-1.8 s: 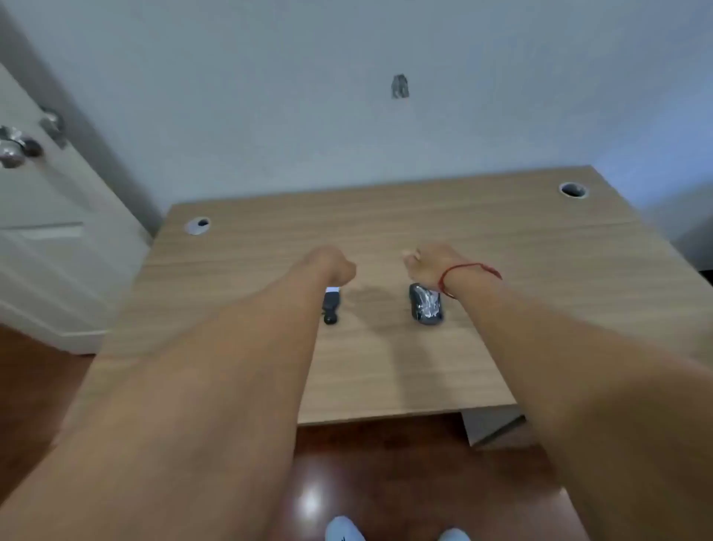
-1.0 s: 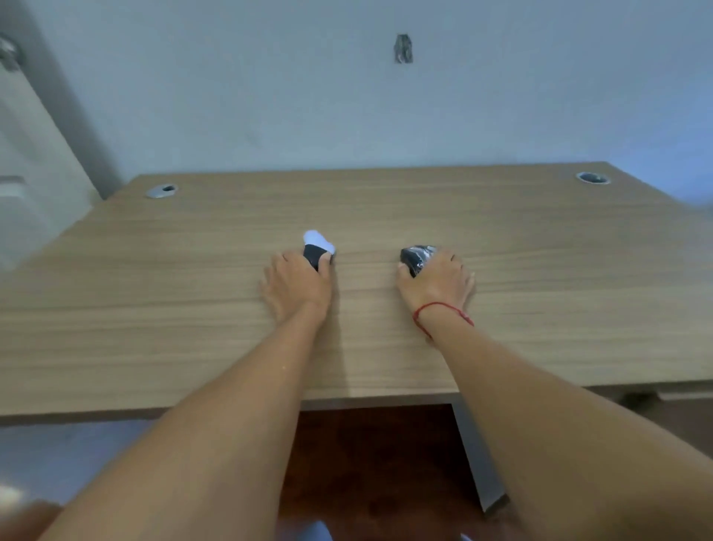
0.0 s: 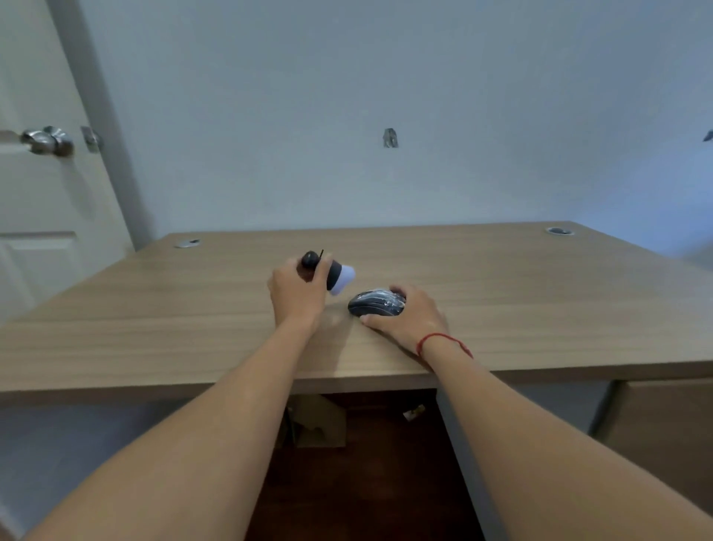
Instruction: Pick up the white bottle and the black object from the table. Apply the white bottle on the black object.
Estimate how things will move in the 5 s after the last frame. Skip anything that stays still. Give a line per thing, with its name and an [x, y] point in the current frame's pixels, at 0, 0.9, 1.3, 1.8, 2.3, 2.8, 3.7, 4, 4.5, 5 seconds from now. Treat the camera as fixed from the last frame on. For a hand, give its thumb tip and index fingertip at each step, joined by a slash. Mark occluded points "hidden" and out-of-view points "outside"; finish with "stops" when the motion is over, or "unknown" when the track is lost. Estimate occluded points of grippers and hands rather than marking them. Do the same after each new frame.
black-handled brush with white bristles: [330, 272] [343, 284] [354, 276] [350, 283] [340, 287] [343, 281] [337, 286] [333, 293] [344, 273] [348, 274]
left hand: [327, 252]/[320, 274] [347, 265]/[329, 279] [351, 255]/[339, 270] [349, 264]/[338, 276] [347, 272]/[332, 282] [347, 265]/[338, 281] [339, 266]/[327, 284] [338, 274]/[323, 289] [347, 252]/[336, 272] [348, 256]/[336, 270]

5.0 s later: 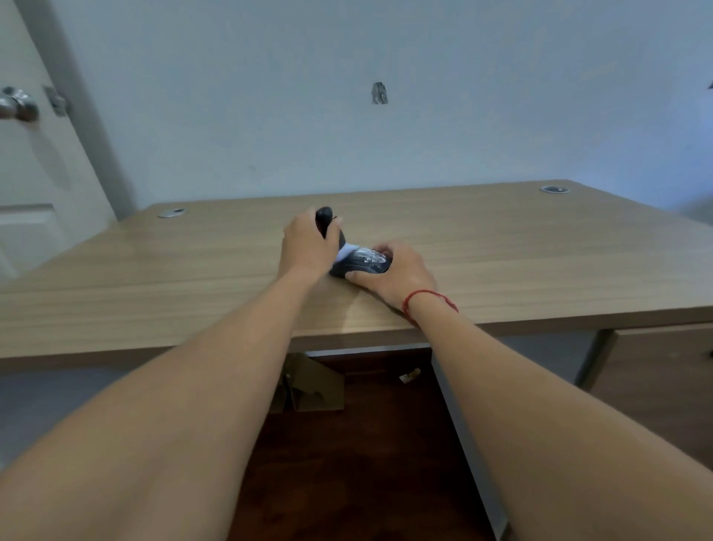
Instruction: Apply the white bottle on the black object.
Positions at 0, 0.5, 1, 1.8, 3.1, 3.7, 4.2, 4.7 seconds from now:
black-handled brush with white bristles: [333, 232] [323, 250] [321, 250] [331, 241] [346, 232] [346, 220] [349, 227] [344, 232]
black computer mouse: [362, 262] [364, 258] [361, 258] [366, 255] [375, 251] stops
left hand: [333, 213]/[322, 229] [325, 230]/[314, 245] [312, 226]/[313, 251] [329, 222]/[326, 246] [354, 219]/[339, 236] [348, 200]/[336, 225] [356, 215]/[344, 230] [346, 215]/[334, 239]
right hand: [347, 274]/[368, 253] [343, 271]/[369, 255] [363, 257]/[368, 272] [361, 255]/[368, 265] [358, 254]/[376, 255] [360, 257]/[376, 261] stops

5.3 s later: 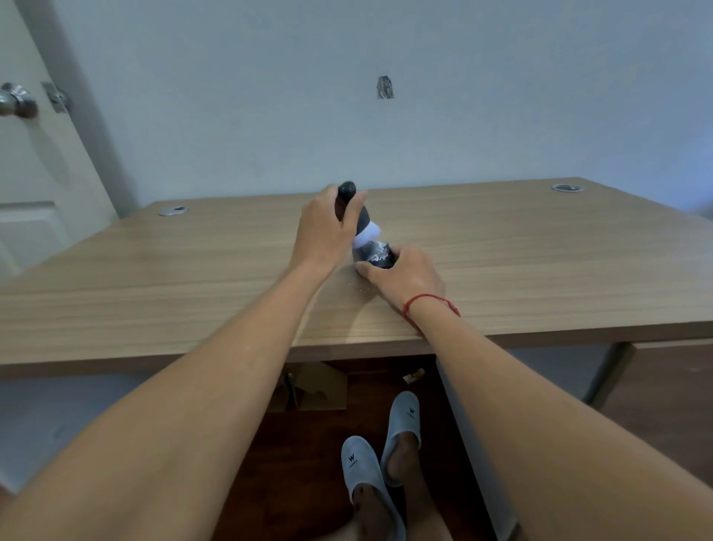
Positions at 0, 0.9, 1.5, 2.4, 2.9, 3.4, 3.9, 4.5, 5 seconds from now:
black-handled brush with white bristles: [358, 215] [375, 232] [355, 226] [333, 241] [329, 238] [321, 241] [324, 246] [334, 243] [358, 240]
black computer mouse: [374, 255] [386, 260] [378, 256] [368, 260] [363, 261] [357, 262] [368, 263] [370, 267] [371, 274]
left hand: [361, 192]/[342, 214] [382, 210]/[355, 231] [359, 207]/[343, 230] [338, 220]/[322, 240] [328, 211]/[317, 231] [321, 218]/[306, 235] [324, 225]/[313, 244] [330, 216]/[317, 243] [357, 213]/[342, 240]
right hand: [360, 261]/[376, 265] [362, 262]/[373, 265] [359, 258]/[378, 261] [363, 270]/[379, 260] [362, 267]/[381, 244] [363, 266]/[374, 239] [381, 244]/[401, 248] [381, 239]/[383, 257] [390, 242]/[382, 254]

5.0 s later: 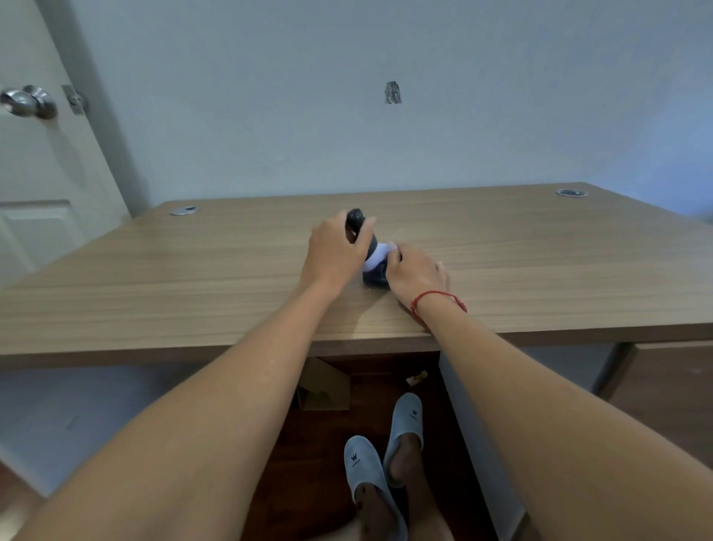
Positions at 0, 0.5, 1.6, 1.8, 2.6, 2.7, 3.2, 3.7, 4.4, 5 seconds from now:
black-handled brush with white bristles: [368, 240] [354, 234] [367, 234] [349, 240] [355, 233] [357, 230] [344, 248] [352, 260] [359, 261] [348, 244]
black computer mouse: [379, 273] [378, 268] [385, 260] [381, 260] [384, 256] [386, 255] [381, 255] [379, 260] stops
left hand: [367, 214]/[352, 240] [353, 213]/[340, 241] [364, 214]/[349, 234] [355, 220]/[340, 239] [355, 213]/[341, 237] [357, 211]/[343, 236] [349, 224]/[335, 246] [352, 230]/[338, 260] [360, 244]/[351, 263] [352, 223]/[334, 248]
right hand: [398, 243]/[390, 254] [401, 244]/[389, 262] [360, 266]/[375, 264] [362, 268]/[376, 262] [376, 244]/[375, 243] [380, 240]/[379, 242] [374, 247]/[382, 246] [381, 252]/[381, 243] stops

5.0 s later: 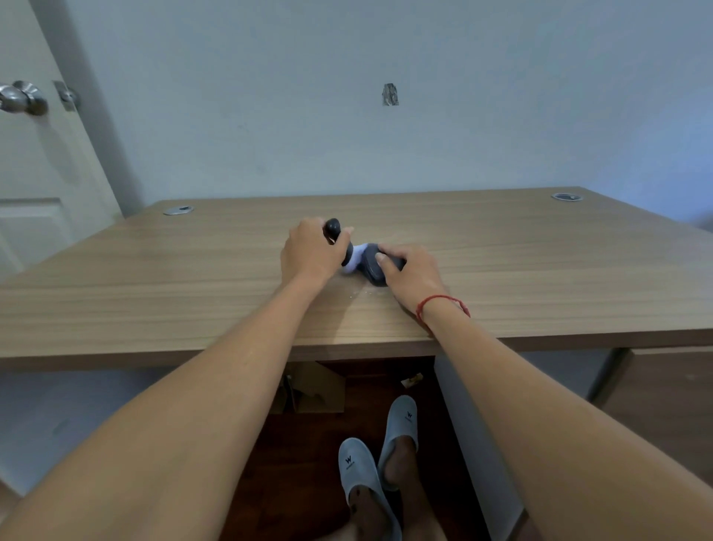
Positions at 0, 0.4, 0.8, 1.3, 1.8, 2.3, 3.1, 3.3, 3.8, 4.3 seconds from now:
black-handled brush with white bristles: [344, 247] [341, 241] [363, 249] [351, 264] [332, 251] [335, 242] [347, 260] [344, 247] [346, 219] [356, 237]
left hand: [349, 226]/[331, 251] [344, 218]/[329, 246] [367, 226]/[350, 249] [356, 242]/[337, 267] [336, 225]/[317, 255] [337, 215]/[319, 234] [355, 237]/[328, 256] [349, 224]/[323, 247] [348, 197]/[332, 218] [366, 220]/[348, 228]
right hand: [381, 256]/[378, 245] [376, 256]/[372, 245] [383, 254]/[373, 248] [378, 254]/[378, 247] [357, 268]/[384, 248] [363, 275]/[376, 255] [394, 251]/[396, 246] [364, 254]/[383, 257] [351, 282]/[391, 236] [353, 283]/[393, 230]

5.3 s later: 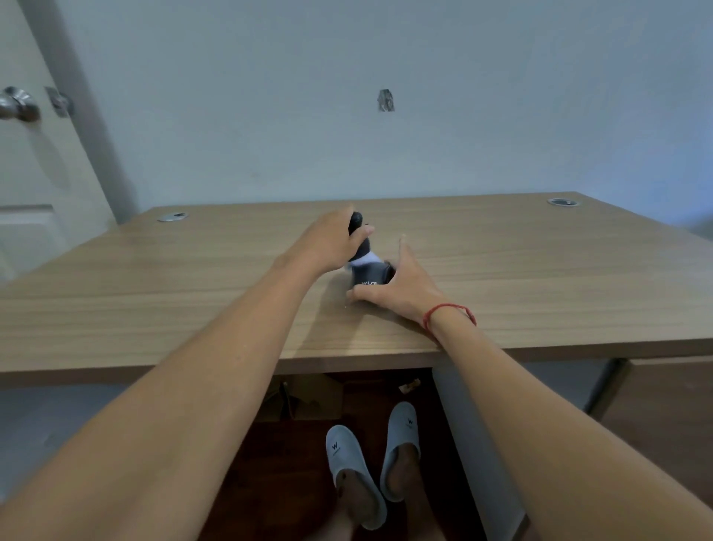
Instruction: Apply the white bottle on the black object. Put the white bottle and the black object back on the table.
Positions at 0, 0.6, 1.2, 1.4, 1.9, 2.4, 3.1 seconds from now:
black-handled brush with white bristles: [359, 242] [351, 241] [334, 264] [334, 268] [335, 263] [326, 260] [317, 256]
black computer mouse: [372, 276] [373, 275] [369, 280] [368, 278] [369, 279] [367, 278] [376, 260]
left hand: [371, 225]/[351, 235] [357, 219]/[343, 237] [326, 236]/[317, 261] [325, 243]/[314, 263] [331, 235]/[318, 264] [329, 242]/[309, 269] [320, 271]/[327, 268]
right hand: [347, 292]/[401, 234] [347, 293]/[397, 232] [376, 262]/[363, 276] [378, 262]/[373, 282] [380, 260]/[377, 279] [381, 263]/[378, 280] [362, 263]/[382, 253]

